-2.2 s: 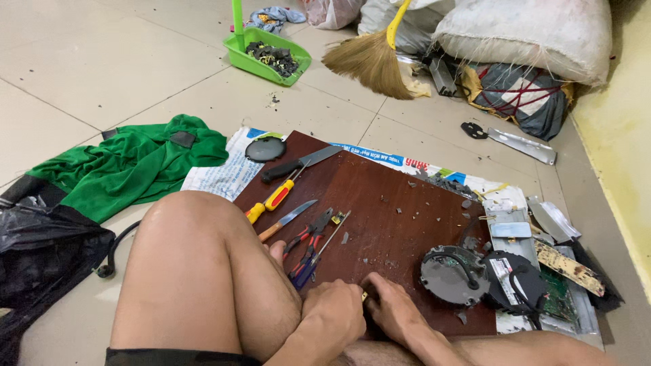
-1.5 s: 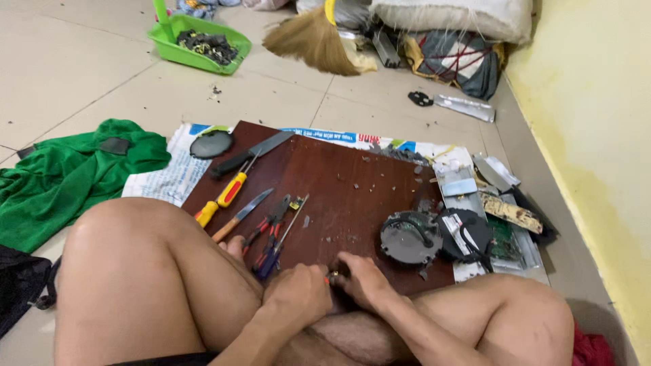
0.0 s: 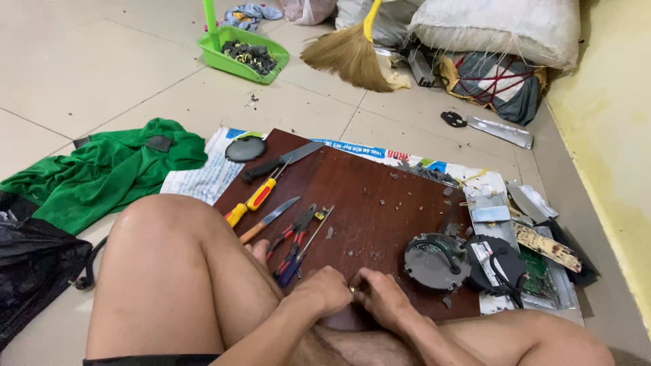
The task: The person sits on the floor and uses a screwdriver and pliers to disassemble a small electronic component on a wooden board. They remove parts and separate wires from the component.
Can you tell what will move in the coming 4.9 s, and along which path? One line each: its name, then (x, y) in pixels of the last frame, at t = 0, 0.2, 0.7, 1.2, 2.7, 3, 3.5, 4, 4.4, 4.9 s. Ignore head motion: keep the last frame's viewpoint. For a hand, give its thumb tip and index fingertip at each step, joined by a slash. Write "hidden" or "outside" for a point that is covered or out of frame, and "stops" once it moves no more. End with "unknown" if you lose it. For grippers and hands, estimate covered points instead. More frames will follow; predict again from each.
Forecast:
left hand: (357, 299)/(342, 296) (346, 297)/(341, 294) (351, 297)/(332, 286) (350, 288)/(349, 283) (344, 292)/(331, 287) (345, 296)/(333, 286) (343, 299)/(335, 291) (344, 296)/(333, 287) (340, 306)/(339, 295) (350, 300)/(336, 289)
right hand: (356, 297)/(354, 290) (358, 297)/(354, 289) (355, 297)/(353, 292) (360, 293)/(367, 291) (355, 298)/(351, 293) stops

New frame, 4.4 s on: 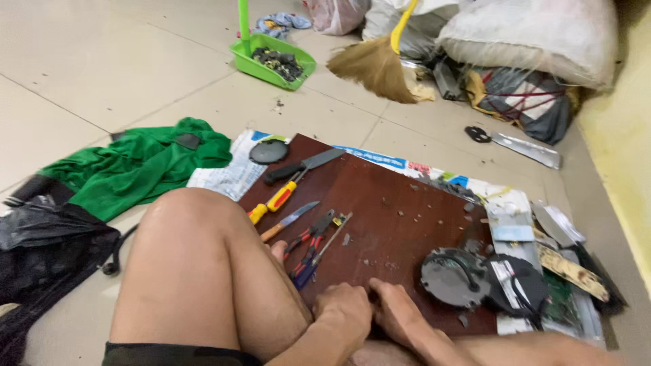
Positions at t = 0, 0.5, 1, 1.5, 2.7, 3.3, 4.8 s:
small yellow and black electronic component: hidden hidden hidden (369, 301) hidden (370, 303) (392, 287)
left hand: (357, 316)/(355, 304) (367, 310)/(354, 299) (366, 309)/(354, 298) (366, 315)/(354, 304) (372, 307)/(373, 295) (357, 311)/(353, 306) (347, 278)/(343, 273)
right hand: (375, 306)/(377, 304) (375, 308)/(372, 304) (376, 308)/(371, 304) (373, 307)/(370, 303) (373, 299)/(374, 310) (376, 311)/(373, 305) (391, 295)/(393, 282)

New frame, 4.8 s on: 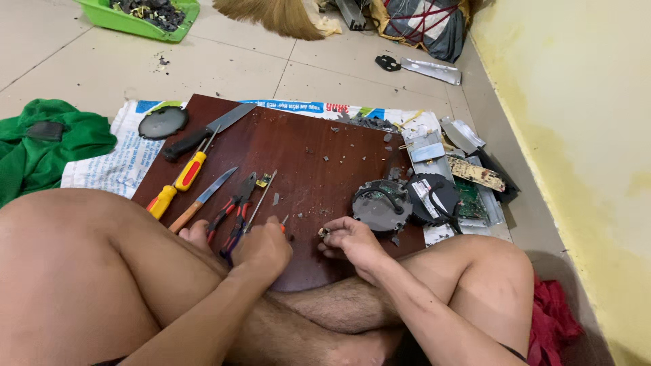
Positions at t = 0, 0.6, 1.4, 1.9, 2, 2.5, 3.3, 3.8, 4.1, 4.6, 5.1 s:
orange and blue screwdriver: (280, 230) (278, 231) (267, 237) stops
small yellow and black electronic component: (323, 233) (321, 234) (324, 244) (325, 246) (324, 247) (313, 256) (311, 260) (312, 253) (315, 246) (314, 259) (315, 262)
left hand: (278, 236)/(274, 232) (290, 248)/(300, 239) (283, 245)/(287, 241) (284, 252)/(291, 248) (296, 253)/(295, 248) (306, 263)/(301, 266) (307, 263)/(293, 258) (302, 254)/(298, 248) (307, 250)/(304, 245) (309, 252)/(306, 242) (312, 270)/(312, 266)
right hand: (323, 240)/(324, 228) (323, 237)/(322, 228) (325, 255)/(323, 246) (328, 252)/(325, 252) (326, 250)/(330, 250) (318, 249)/(319, 256) (316, 256)/(322, 254) (324, 248)/(322, 251) (318, 236)/(320, 244) (361, 196)/(363, 200) (348, 221)/(339, 219)

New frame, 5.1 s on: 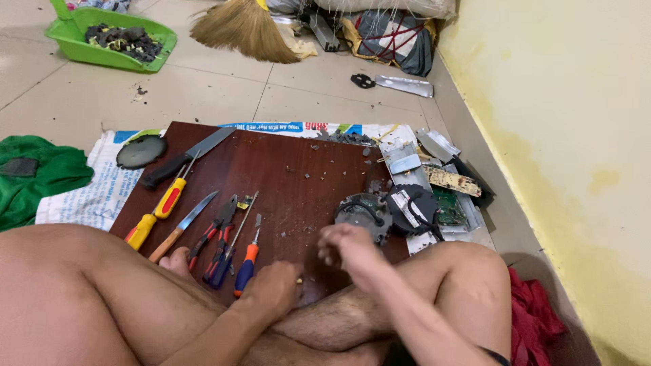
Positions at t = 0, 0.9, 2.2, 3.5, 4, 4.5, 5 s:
orange and blue screwdriver: (249, 260) (249, 260) (249, 260) (249, 260) (271, 250) (213, 235) (163, 223)
long thin dark blue screwdriver: (231, 247) (231, 247) (235, 229) (216, 201) (177, 229) stops
small yellow and black electronic component: (299, 281) (303, 252) (309, 259) (314, 252) (315, 251) (312, 251) (322, 248)
left hand: (297, 288)/(297, 285) (302, 261)/(300, 247) (244, 248)/(230, 241) (208, 210)/(207, 208) (272, 270)/(265, 254) (204, 218)/(201, 209) (209, 249)/(197, 225)
right hand: (328, 237)/(320, 235) (310, 250)/(305, 253) (308, 251)/(311, 252) (316, 245)/(318, 250) (317, 247)/(317, 250) (316, 247)/(314, 250) (328, 244)/(323, 245)

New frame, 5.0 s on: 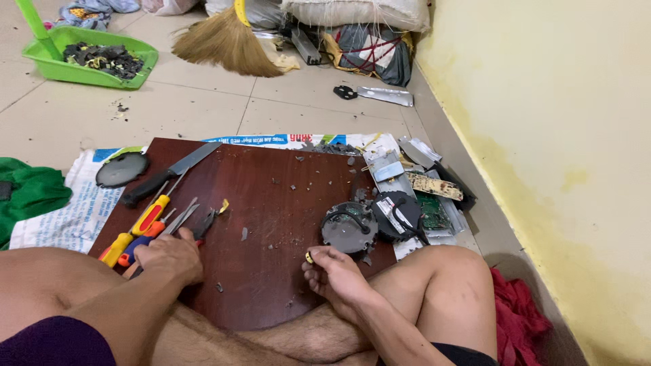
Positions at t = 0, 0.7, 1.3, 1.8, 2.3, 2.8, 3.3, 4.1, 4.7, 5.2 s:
red and black pliers: (201, 228) (255, 234) (268, 250) (267, 254) (271, 254) (271, 258) (302, 225) (272, 244) (251, 253) (235, 257)
small yellow and black electronic component: (309, 257) (311, 245) (303, 248) (301, 251) (303, 256) (302, 254) (315, 202) (296, 227) (295, 256) (286, 261)
left hand: (195, 264)/(182, 240) (236, 252)/(239, 230) (252, 271)/(255, 228) (243, 279)/(255, 236) (249, 267)/(263, 221) (253, 270)/(251, 252) (294, 259)/(291, 250) (249, 260)/(253, 255) (268, 254)/(251, 244) (284, 267)/(288, 263)
right hand: (315, 253)/(310, 254) (317, 249)/(316, 246) (311, 256)/(313, 251) (308, 259)/(310, 251) (303, 259)/(306, 257) (303, 256)/(304, 253) (259, 319)/(240, 290) (318, 239)/(303, 237) (300, 259)/(299, 253) (289, 268)/(290, 263)

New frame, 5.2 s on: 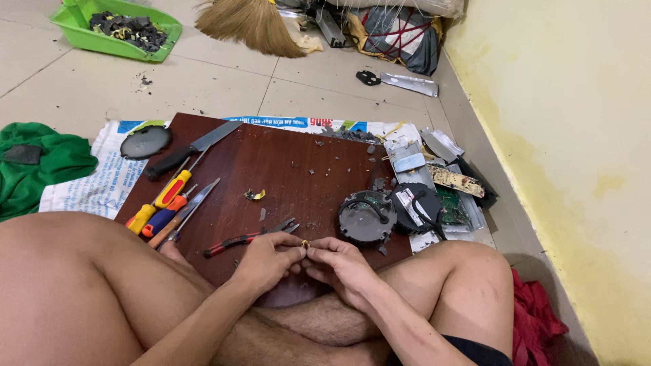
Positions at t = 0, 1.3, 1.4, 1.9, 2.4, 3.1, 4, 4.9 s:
small yellow and black electronic component: (305, 244) (301, 251) (300, 250) (299, 257) (301, 251) (302, 250) (299, 246) (285, 227)
left hand: (303, 250)/(306, 247) (297, 254)/(302, 249) (297, 255)/(303, 248) (292, 252)/(300, 246) (296, 247)/(298, 246) (299, 258)/(302, 248) (295, 252)/(302, 244) (284, 236)/(285, 229)
right hand: (308, 251)/(309, 247) (310, 254)/(310, 266) (309, 256)/(310, 266) (299, 254)/(299, 265) (304, 253)/(303, 260) (310, 251)/(308, 256) (305, 247)/(308, 257) (315, 239)/(317, 252)

